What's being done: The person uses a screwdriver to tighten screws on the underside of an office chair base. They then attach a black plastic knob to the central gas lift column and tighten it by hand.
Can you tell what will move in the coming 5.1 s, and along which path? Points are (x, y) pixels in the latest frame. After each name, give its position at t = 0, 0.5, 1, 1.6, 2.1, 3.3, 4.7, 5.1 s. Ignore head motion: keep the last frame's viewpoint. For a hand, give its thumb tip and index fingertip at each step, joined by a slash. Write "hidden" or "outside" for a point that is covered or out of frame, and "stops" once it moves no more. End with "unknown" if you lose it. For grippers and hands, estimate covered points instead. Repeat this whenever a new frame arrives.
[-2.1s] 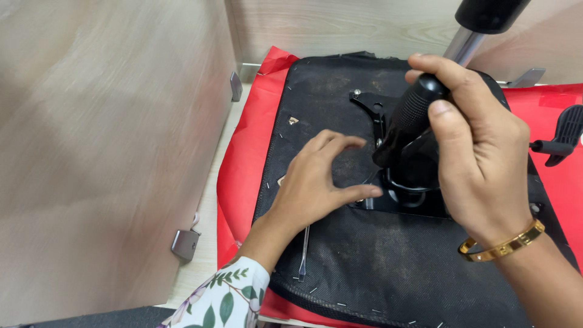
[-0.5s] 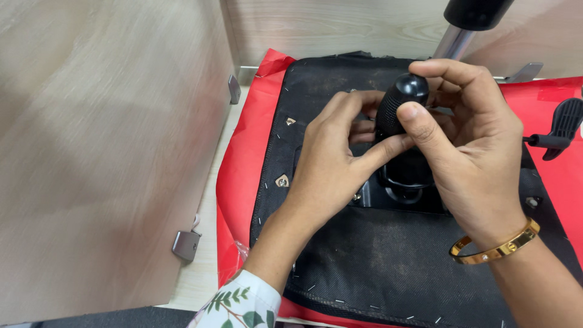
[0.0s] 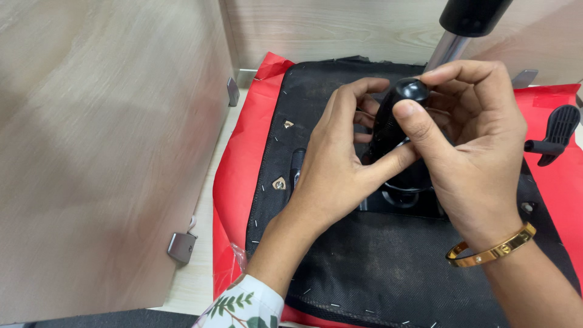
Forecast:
left hand: (415, 145)/(380, 90) (407, 146)/(376, 91) (404, 139)/(392, 83) (412, 148)/(396, 76) (413, 149)/(401, 74) (399, 150)/(396, 92) (401, 153)/(395, 102) (407, 156)/(400, 98)
right hand: (401, 107)/(432, 79) (405, 110)/(425, 76) (419, 112)/(423, 75) (412, 113)/(423, 79) (412, 114)/(426, 88) (401, 129)/(426, 80) (398, 135)/(424, 91) (415, 131)/(433, 85)

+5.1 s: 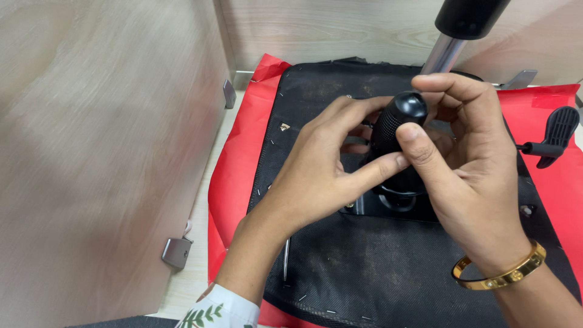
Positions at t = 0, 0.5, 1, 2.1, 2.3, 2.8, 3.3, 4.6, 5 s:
black ribbed-handle screwdriver: (388, 134) (386, 138) (384, 137) (386, 138) (389, 131) (387, 134) (380, 129) (394, 131) (398, 127)
left hand: (400, 158)/(393, 100) (398, 161)/(387, 108) (400, 159)/(389, 100) (411, 157)/(392, 77) (404, 149)/(392, 77) (404, 148)/(384, 93) (396, 147)/(379, 86) (416, 147)/(401, 92) (418, 145)/(400, 86)
right hand: (407, 133)/(425, 87) (398, 136)/(426, 95) (398, 138)/(422, 92) (397, 120)/(414, 89) (423, 122)/(423, 91) (409, 123)/(423, 91) (408, 121)/(410, 94) (415, 122)/(427, 88) (426, 121)/(428, 89)

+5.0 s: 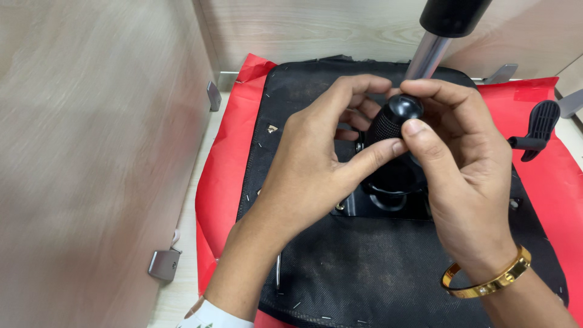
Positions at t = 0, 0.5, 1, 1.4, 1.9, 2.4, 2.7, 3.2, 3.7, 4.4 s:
left hand: (405, 150)/(385, 89) (399, 147)/(386, 84) (401, 150)/(385, 90) (407, 150)/(392, 89) (400, 148)/(384, 95) (397, 144)/(389, 94) (404, 151)/(392, 96) (399, 143)/(392, 94) (398, 155)/(384, 100) (343, 218)/(337, 191)
right hand: (412, 125)/(413, 92) (413, 124)/(411, 91) (426, 122)/(414, 94) (401, 126)/(416, 93) (398, 129)/(416, 94) (418, 120)/(422, 87) (399, 126)/(408, 87) (404, 115)/(408, 89) (392, 133)/(395, 89) (399, 126)/(395, 90)

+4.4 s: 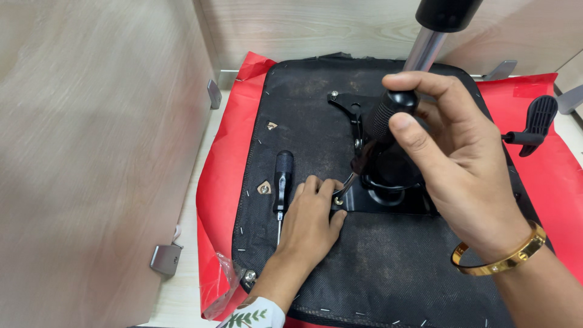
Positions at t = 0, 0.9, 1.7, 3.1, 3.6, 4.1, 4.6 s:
left hand: (342, 214)/(337, 188) (343, 213)/(336, 187) (342, 209)/(336, 195) (345, 178)/(354, 136) (383, 165)/(367, 124) (377, 168)/(369, 116) (376, 166)/(366, 125)
right hand: (393, 120)/(388, 84) (384, 123)/(408, 92) (392, 114)/(395, 80) (402, 109)/(393, 78) (406, 102)/(391, 89) (407, 107)/(396, 87) (409, 103)/(392, 81)

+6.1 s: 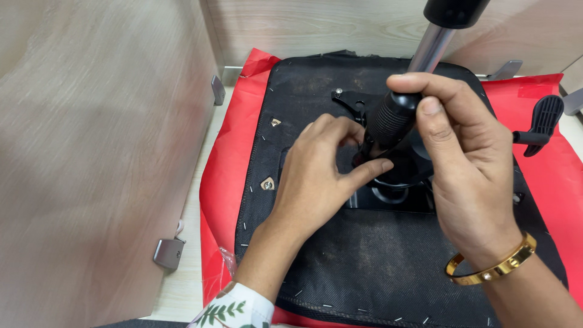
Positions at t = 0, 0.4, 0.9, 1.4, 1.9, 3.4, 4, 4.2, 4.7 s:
black ribbed-handle screwdriver: (383, 127) (384, 135) (382, 131) (381, 125) (378, 134) (383, 133) (393, 128) (397, 135) (387, 130)
left hand: (389, 169)/(358, 140) (383, 177)/(367, 152) (373, 168)/(361, 154) (375, 164)/(372, 130) (375, 169)/(358, 143) (365, 184)/(359, 146) (350, 209)/(342, 170) stops
right hand: (422, 101)/(402, 84) (398, 119)/(396, 92) (409, 122)/(402, 94) (401, 110)/(395, 74) (382, 126)/(379, 83) (394, 138)/(401, 91) (424, 116)/(421, 75) (401, 108)/(436, 78) (410, 120)/(402, 85)

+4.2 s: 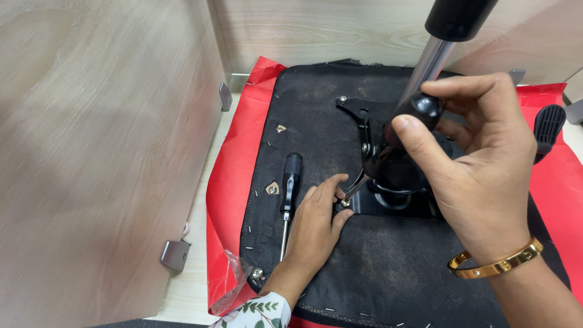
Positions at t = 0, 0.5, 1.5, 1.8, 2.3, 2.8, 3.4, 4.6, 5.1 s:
black ribbed-handle screwdriver: (394, 138) (384, 133) (383, 125) (379, 133) (381, 135) (377, 133) (373, 136) (382, 127) (386, 131)
left hand: (352, 211)/(344, 176) (352, 214)/(345, 177) (382, 155)/(373, 117) (393, 159)/(375, 109) (401, 159)/(378, 101) (394, 156)/(371, 103) (400, 149)/(373, 101) (407, 147)/(386, 100) (407, 148)/(389, 101)
right hand: (397, 112)/(430, 84) (406, 124)/(398, 91) (405, 107)/(388, 76) (387, 116)/(387, 84) (385, 120)/(388, 77) (386, 123)/(385, 85) (377, 126)/(381, 91) (409, 120)/(402, 89) (405, 134)/(413, 88)

